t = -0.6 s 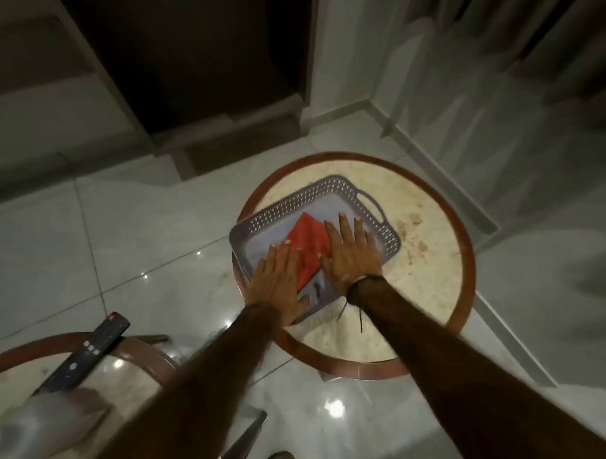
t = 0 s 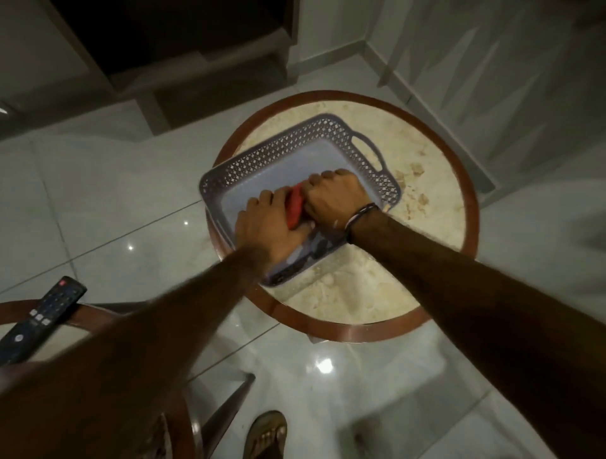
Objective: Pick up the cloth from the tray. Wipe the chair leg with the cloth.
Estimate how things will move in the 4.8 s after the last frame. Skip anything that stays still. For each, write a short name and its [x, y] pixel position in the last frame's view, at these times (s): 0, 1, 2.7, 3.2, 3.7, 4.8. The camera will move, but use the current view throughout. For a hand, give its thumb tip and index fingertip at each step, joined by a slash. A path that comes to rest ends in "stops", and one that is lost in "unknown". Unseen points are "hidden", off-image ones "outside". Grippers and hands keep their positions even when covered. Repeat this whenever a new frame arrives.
red cloth: [294, 205] outside outside outside [369, 451] [546, 403]
left hand: [310, 222]/[288, 191] outside outside outside outside/[360, 458] [539, 414]/[544, 392]
right hand: [308, 195]/[313, 196] outside unknown

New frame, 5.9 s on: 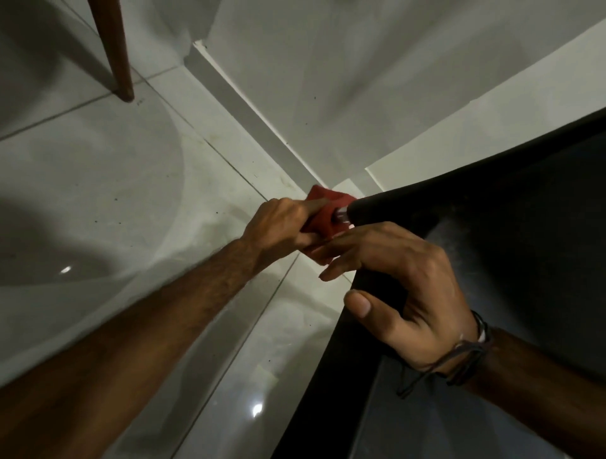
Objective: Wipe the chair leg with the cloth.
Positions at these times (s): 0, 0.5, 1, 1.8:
red cloth: [328, 212] [278, 232] [272, 234] [270, 231]
left hand: [329, 231]/[327, 208] [284, 231]/[286, 232] [280, 235]/[273, 218] [279, 232]/[269, 224]
right hand: [347, 283]/[329, 268] [348, 277]/[323, 258] [349, 275]/[326, 252] [348, 270]/[326, 245]

